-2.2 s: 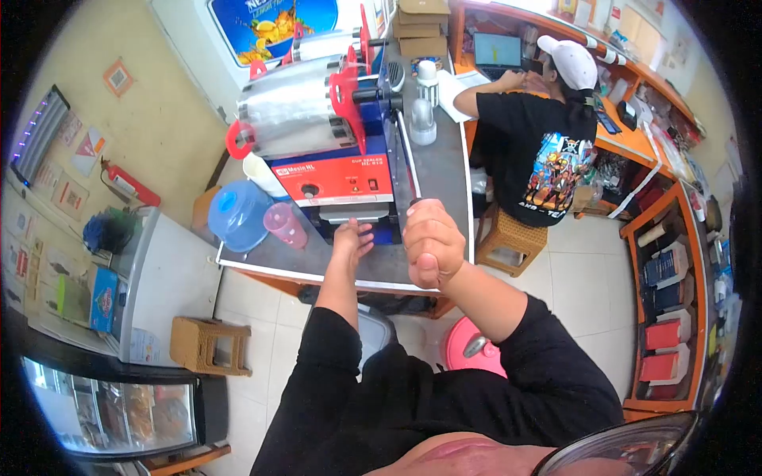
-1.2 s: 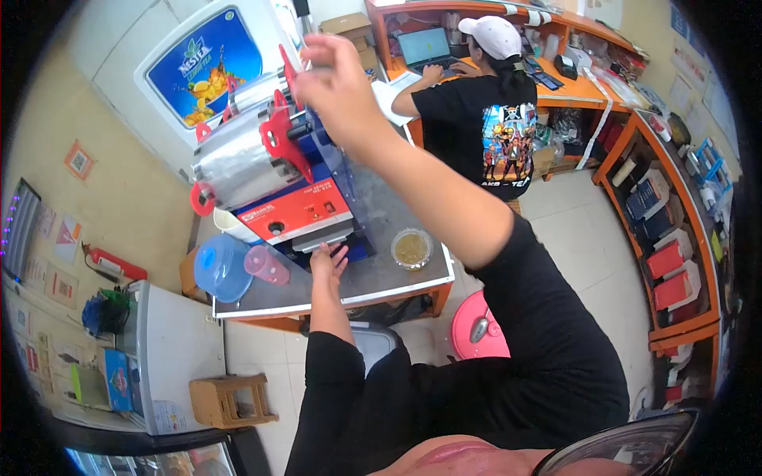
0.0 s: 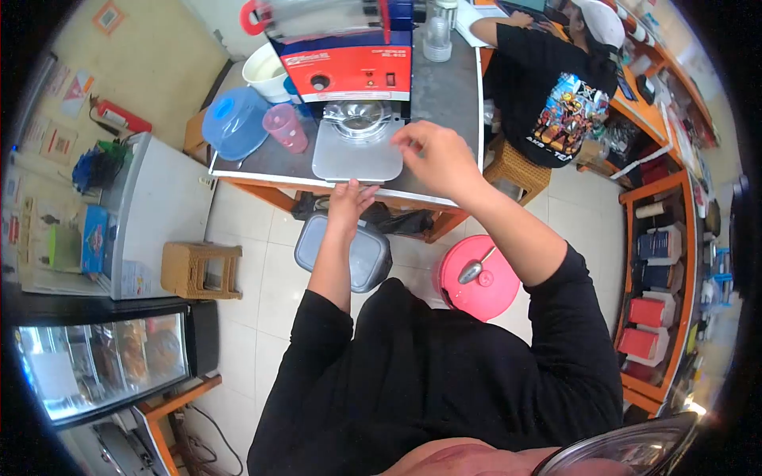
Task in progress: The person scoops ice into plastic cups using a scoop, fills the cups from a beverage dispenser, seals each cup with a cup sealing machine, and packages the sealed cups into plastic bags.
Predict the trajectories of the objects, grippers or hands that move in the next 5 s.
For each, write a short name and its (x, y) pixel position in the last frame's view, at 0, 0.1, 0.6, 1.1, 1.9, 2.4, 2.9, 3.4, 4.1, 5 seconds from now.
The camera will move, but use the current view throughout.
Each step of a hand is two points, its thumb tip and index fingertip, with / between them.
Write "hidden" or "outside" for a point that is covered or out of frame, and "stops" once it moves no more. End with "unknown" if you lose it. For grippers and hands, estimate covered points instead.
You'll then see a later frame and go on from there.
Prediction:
sealed plastic cup of yellow drink: (360, 118) (360, 118) (354, 131) (361, 127) (497, 199) (629, 342) (647, 412) (680, 370) (702, 327) (707, 296)
sealed plastic cup of yellow drink: (452, 161) (452, 161) (452, 161) (452, 161) (452, 161) (458, 165) (612, 282) (665, 298) (696, 295) (707, 272)
left hand: (353, 176)/(362, 176) (353, 181)/(362, 181) (353, 195)/(360, 189) (340, 164)/(362, 157) (448, 201)/(434, 173) (477, 179)/(457, 165) (617, 296)/(623, 279) (665, 309)/(673, 292) (695, 300)/(702, 291) (706, 277)/(710, 267)
right hand: (405, 150)/(399, 140) (401, 138)/(397, 131) (372, 136)/(369, 115) (349, 161)/(352, 128) (477, 239)/(487, 213) (607, 348)/(623, 347) (635, 414)/(644, 413) (672, 373)/(679, 371) (699, 326)/(702, 330) (707, 292)/(709, 296)

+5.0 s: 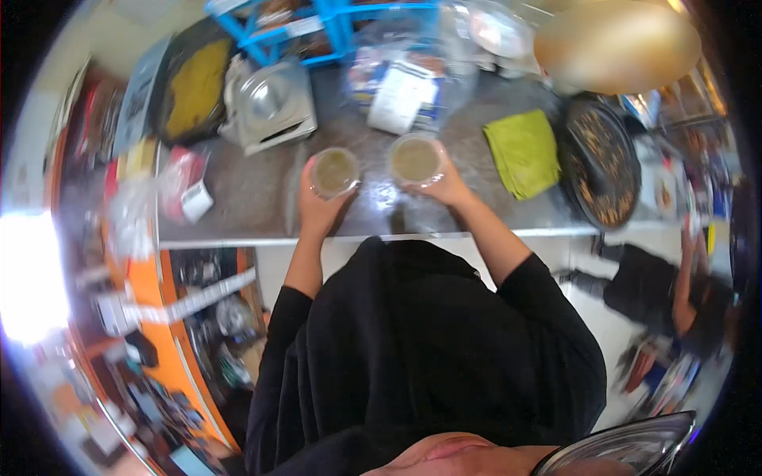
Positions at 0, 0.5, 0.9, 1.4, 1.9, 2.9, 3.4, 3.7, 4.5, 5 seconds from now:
sealed plastic cup of yellow drink: (416, 161) (339, 157) (317, 170) (313, 164) stops
sealed plastic cup of yellow drink: (335, 173) (330, 182) (317, 187) hidden hidden hidden hidden hidden hidden hidden
clear plastic cup bag: hidden hidden hidden hidden hidden (112, 208) (112, 208) (110, 211) (112, 213) (116, 224)
left hand: (354, 192)/(314, 157) (352, 192)/(304, 150) (346, 182)/(298, 148) (317, 205)/(271, 173) (142, 257)/(138, 252) (129, 260)/(126, 260) stops
right hand: (406, 188)/(417, 139) (361, 154)/(329, 132) (324, 168)/(292, 155) (293, 205)/(261, 186) (176, 230)/(172, 228) (111, 185)/(112, 182) (108, 194)/(100, 178) (113, 211)/(108, 187) (92, 198)/(96, 193) (120, 226)/(120, 224)

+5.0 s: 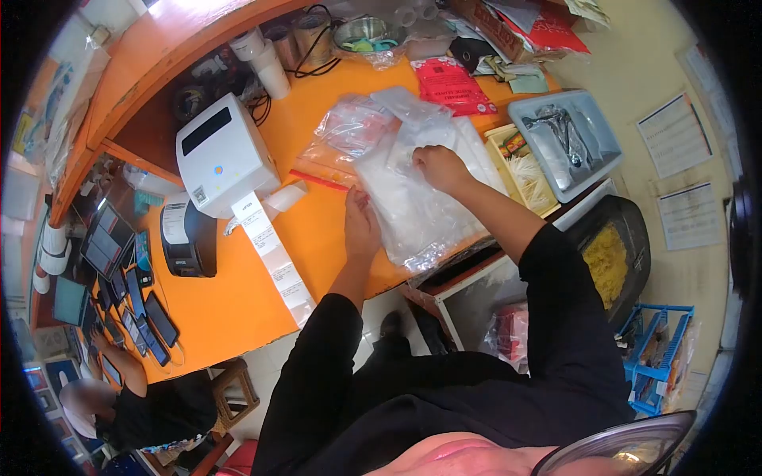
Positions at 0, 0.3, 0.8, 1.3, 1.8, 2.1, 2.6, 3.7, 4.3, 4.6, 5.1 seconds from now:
clear plastic cup bag: (417, 149) (419, 151) (423, 162) (521, 151) (658, 363) (657, 395) (630, 468) (541, 468) (551, 467) (543, 466) (548, 471)
left hand: (366, 207)/(354, 187) (366, 207)/(353, 187) (439, 179)/(417, 134) (418, 126)/(432, 98) (569, 385)/(596, 344) (563, 429)/(580, 405) (603, 459)/(617, 443) outside/(548, 453) (546, 472)/(561, 454) (542, 461)/(545, 456) (545, 474)/(543, 473)
right hand: (421, 165)/(421, 163) (429, 169)/(428, 167) (433, 159)/(432, 156) (645, 207)/(644, 200) unknown

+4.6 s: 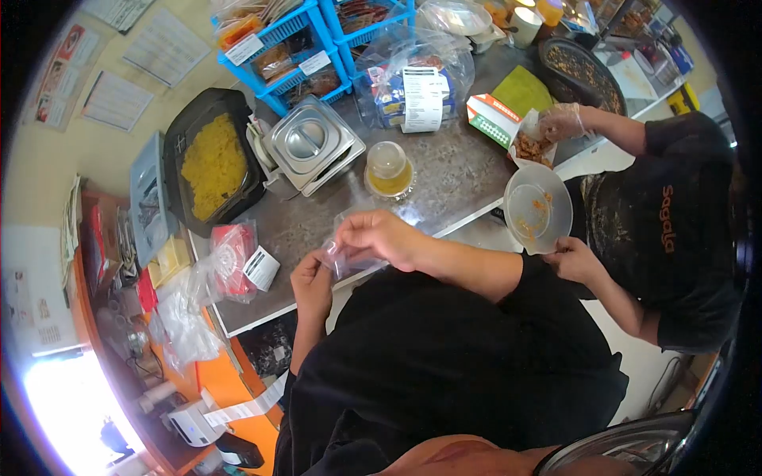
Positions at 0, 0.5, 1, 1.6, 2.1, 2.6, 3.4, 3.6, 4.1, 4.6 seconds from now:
clear plastic cup bag: (345, 250) (347, 244) (353, 232) (363, 248) (369, 251) (365, 246) (398, 242) (401, 243) (385, 260) (366, 251)
left hand: (330, 257)/(328, 250) (340, 258)/(341, 259) (337, 243)/(329, 252) (347, 267)/(348, 265) (366, 271)/(352, 275) (354, 253)/(347, 256) (363, 253)/(358, 268) (370, 244)/(359, 255) (358, 255)/(351, 250) (342, 264)/(332, 261)
right hand: (344, 235)/(341, 240) (357, 231)/(366, 248) (377, 236)/(388, 232) (379, 231)/(379, 254) (388, 248)/(398, 244) (393, 256)/(401, 254) (428, 233)/(432, 229) (426, 231)/(430, 218) (411, 242)/(405, 231) (396, 240)/(395, 232)

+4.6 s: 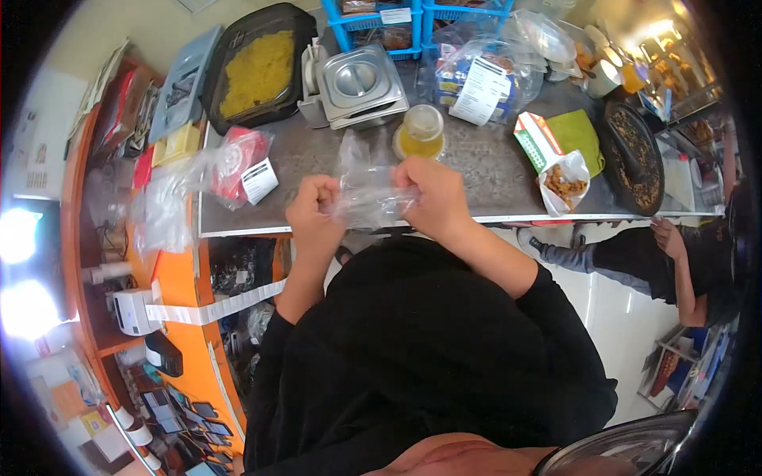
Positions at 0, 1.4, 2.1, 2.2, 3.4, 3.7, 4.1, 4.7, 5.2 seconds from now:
sealed plastic cup of yellow drink: (421, 131) (421, 131) (421, 131) (421, 131) (421, 131) (421, 131) (421, 131) (421, 131) (398, 163)
clear plastic cup bag: (367, 193) (380, 196) (427, 112) (425, 120) (426, 142) (417, 139) (415, 138) (426, 143) (400, 171)
left hand: (338, 196)/(330, 189) (346, 187)/(353, 176) (393, 119)/(402, 115) (391, 122)/(400, 121) (398, 147)/(409, 147) (388, 139)/(396, 140) (383, 146)/(390, 152) (387, 160)/(389, 163) (390, 168)/(391, 162)
right hand: (400, 195)/(404, 184) (442, 181)/(415, 186) (461, 89)/(452, 93) (452, 96)/(447, 104) (439, 142)/(430, 139) (428, 140)/(417, 144) (427, 141)/(416, 142) (429, 148)/(427, 144) (418, 155)/(418, 151)

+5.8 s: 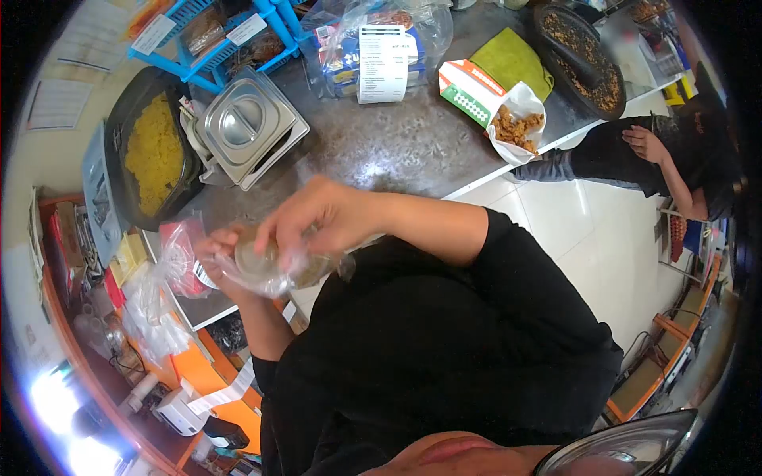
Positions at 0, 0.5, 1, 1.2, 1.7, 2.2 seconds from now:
sealed plastic cup of yellow drink: (300, 267) (297, 251) (301, 278) (296, 296) (308, 283) (262, 250)
sealed plastic cup of yellow drink: (262, 256) (277, 246) (271, 270) (262, 282) (274, 275) (274, 233)
clear plastic cup bag: (276, 264) (274, 252) (263, 277) (255, 289) (260, 280) (251, 252)
left hand: (218, 248)/(220, 236) (229, 278)/(233, 281) (193, 310)/(191, 305) (185, 315)/(183, 316) (181, 291)/(179, 284) (183, 278)/(177, 270)
right hand: (298, 251)/(299, 255) (304, 229)/(306, 230) (293, 243)/(291, 244) (245, 270)/(240, 269) (217, 270)/(196, 270) (278, 258)/(255, 214)

